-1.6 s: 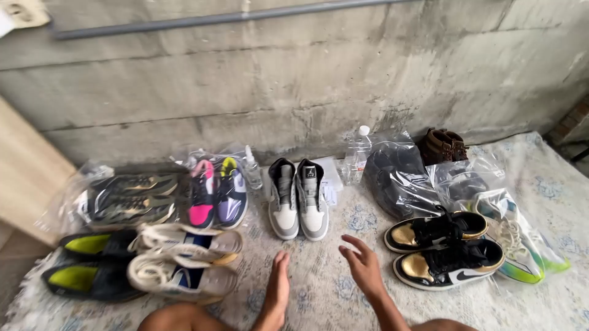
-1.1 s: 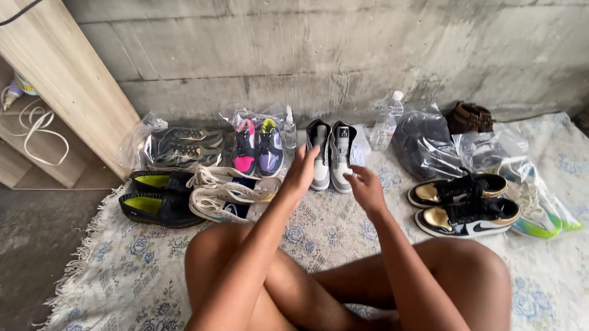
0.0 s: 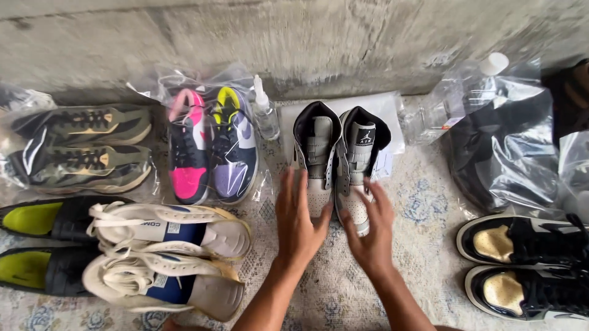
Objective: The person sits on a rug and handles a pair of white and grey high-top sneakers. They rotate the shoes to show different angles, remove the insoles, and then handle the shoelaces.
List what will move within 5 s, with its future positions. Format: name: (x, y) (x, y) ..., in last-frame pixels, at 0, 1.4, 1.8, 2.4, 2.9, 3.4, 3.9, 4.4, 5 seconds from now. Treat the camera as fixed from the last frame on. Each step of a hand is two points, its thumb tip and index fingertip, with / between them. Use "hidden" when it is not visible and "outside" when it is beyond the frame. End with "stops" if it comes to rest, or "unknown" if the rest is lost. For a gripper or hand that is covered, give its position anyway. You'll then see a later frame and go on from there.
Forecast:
white and grey high-top sneaker: (317, 161) (306, 182) (306, 181) (301, 177) (306, 176) (291, 162) (293, 163) (291, 165) (295, 171)
white and grey high-top sneaker: (359, 165) (354, 185) (356, 185) (369, 179) (364, 183) (379, 173) (377, 177) stops
left hand: (330, 202)/(304, 168) (310, 224)/(283, 198) (307, 224)/(292, 196) (301, 228)/(303, 198) (320, 243)/(288, 197) (306, 230)/(262, 208) (301, 229)/(263, 209) (303, 229)/(268, 202) (306, 230)/(277, 192)
right hand: (343, 209)/(353, 185) (354, 228)/(367, 192) (356, 231)/(366, 192) (373, 235)/(365, 207) (362, 241)/(385, 194) (368, 233)/(421, 198) (363, 235)/(417, 196) (366, 235)/(409, 193) (377, 228)/(402, 187)

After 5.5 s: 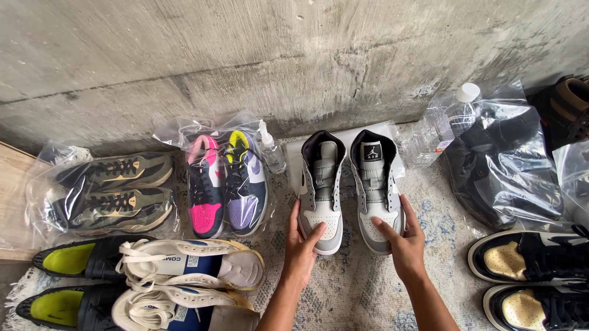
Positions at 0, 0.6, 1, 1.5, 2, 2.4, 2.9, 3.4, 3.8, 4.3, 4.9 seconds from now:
white and grey high-top sneaker: (322, 193) (319, 193) (318, 194) (313, 193) (325, 194) (320, 184) (325, 179) (334, 181) (305, 186) (327, 193) (317, 226)
left hand: (322, 230)/(299, 201) (331, 246)/(296, 207) (338, 243)/(294, 208) (330, 237)/(299, 213) (315, 224)/(298, 214) (341, 243)/(326, 197) (344, 237)/(314, 192) (350, 243)/(322, 202) (346, 248)/(312, 195) (338, 248)/(299, 185) (289, 222)/(265, 181)
right hand: (377, 223)/(401, 196) (372, 221)/(400, 201) (356, 233)/(362, 216) (336, 238)/(335, 218) (338, 239)/(341, 220) (334, 249)/(359, 216) (343, 246)/(363, 200) (358, 245)/(348, 212) (341, 252)/(353, 214) (361, 250)/(356, 205) (372, 268)/(343, 247)

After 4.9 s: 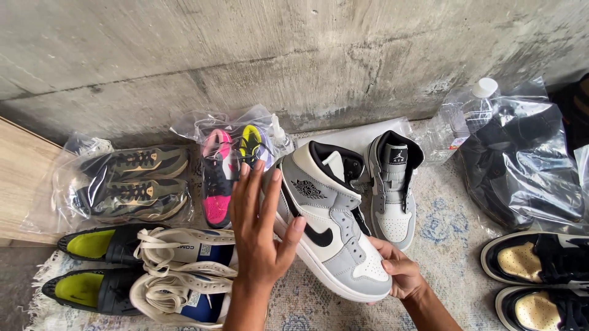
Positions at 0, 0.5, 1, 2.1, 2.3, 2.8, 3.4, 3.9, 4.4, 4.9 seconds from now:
white and grey high-top sneaker: (328, 221) (335, 183) (300, 206) (346, 247) (345, 242) (371, 232) (344, 241) (378, 246) (359, 235) (364, 249)
left hand: (301, 215)/(278, 174) (362, 239)/(318, 188) (303, 222)/(294, 189) (347, 249)/(311, 191) (338, 250)/(310, 187) (382, 295)/(346, 255) (325, 238)/(344, 199) (377, 274)/(382, 222) (327, 235)/(336, 197) (349, 255)/(321, 189)
right hand: (383, 265)/(354, 244) (368, 250)/(364, 204) (320, 286)/(339, 240) (355, 256)/(358, 208) (338, 275)/(340, 222) (382, 271)/(390, 223) (371, 297)/(345, 246) (409, 260)/(379, 202) (393, 273)/(382, 199) (413, 245)/(385, 213)

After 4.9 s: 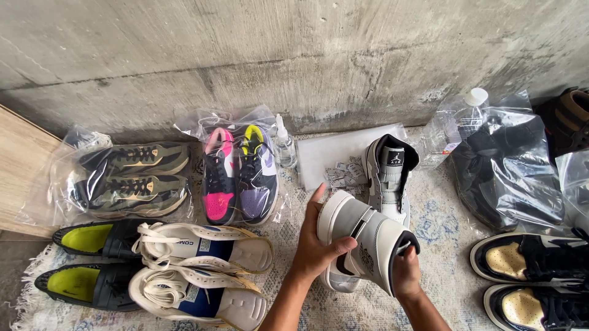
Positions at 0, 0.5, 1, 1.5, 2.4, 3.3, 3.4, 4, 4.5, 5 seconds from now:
white and grey high-top sneaker: (364, 243) (367, 247) (335, 229) (323, 216) (337, 204) (344, 228) (341, 228) (331, 241) (332, 239) (336, 244)
left hand: (355, 246)/(326, 185) (327, 217)/(344, 204) (311, 204)/(305, 189) (261, 202)/(277, 188) (344, 220)/(325, 188) (341, 240)/(333, 204) (340, 236)/(313, 182) (325, 214)/(318, 210) (343, 238)/(341, 232) (322, 281)/(330, 274)
right hand: (411, 240)/(382, 211) (420, 232)/(406, 198) (331, 291)/(341, 238) (374, 243)/(368, 221) (361, 253)/(384, 221) (361, 239)/(361, 215) (358, 238)/(361, 216) (345, 249)/(351, 230) (336, 247)/(345, 229) (365, 294)/(355, 281)

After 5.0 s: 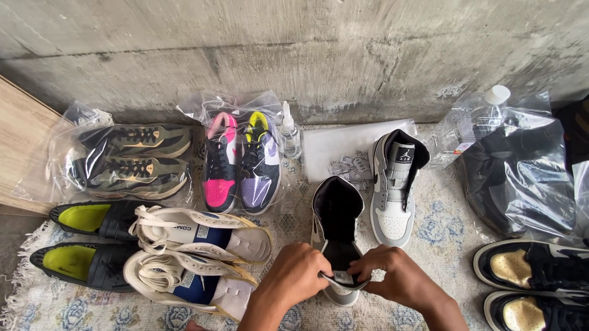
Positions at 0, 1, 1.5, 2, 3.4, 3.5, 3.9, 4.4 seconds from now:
black shoelaces: hidden hidden hidden hidden hidden hidden (359, 245) (382, 291)
left hand: (322, 277)/(331, 270) (336, 270)/(334, 246) (337, 249)/(336, 230) (322, 245)/(328, 232) (338, 240)/(334, 240) (340, 239)/(338, 237) (353, 250)/(352, 244) (369, 330)/(372, 314)
right hand: (364, 292)/(356, 278) (354, 292)/(371, 296) (342, 268)/(339, 237) (354, 248)/(348, 239) (344, 257)/(345, 222) (335, 262)/(345, 216) (359, 257)/(348, 234) (400, 270)/(406, 297)

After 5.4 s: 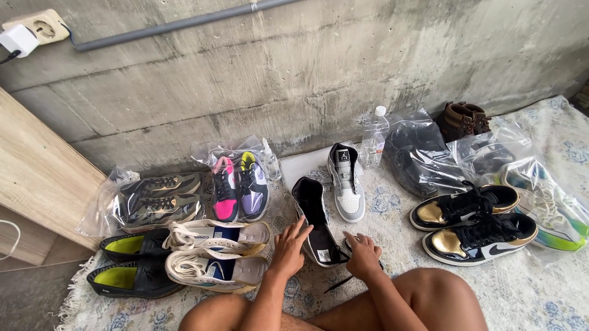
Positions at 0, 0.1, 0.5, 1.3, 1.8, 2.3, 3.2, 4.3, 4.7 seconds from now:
white and grey high-top sneaker: (316, 222) (314, 225) (314, 222) (312, 217) (312, 217) (312, 215) (310, 212) (309, 204) (298, 203)
black shoelaces: (349, 273) (348, 276) (353, 260) (366, 252) stops
left hand: (292, 254)/(309, 226) (297, 254)/(312, 228) (314, 239)/(311, 228) (304, 209)/(299, 216) (308, 223)/(302, 215) (300, 208)/(295, 194) (330, 207)/(294, 198) (311, 202)/(305, 197) (300, 200)/(282, 196)
right hand: (360, 266)/(345, 232) (347, 267)/(335, 223) (353, 257)/(349, 220) (328, 237)/(325, 226) (328, 236)/(324, 226) (328, 236)/(324, 225) (315, 241)/(319, 213) (310, 240)/(311, 212) (307, 240)/(321, 208)

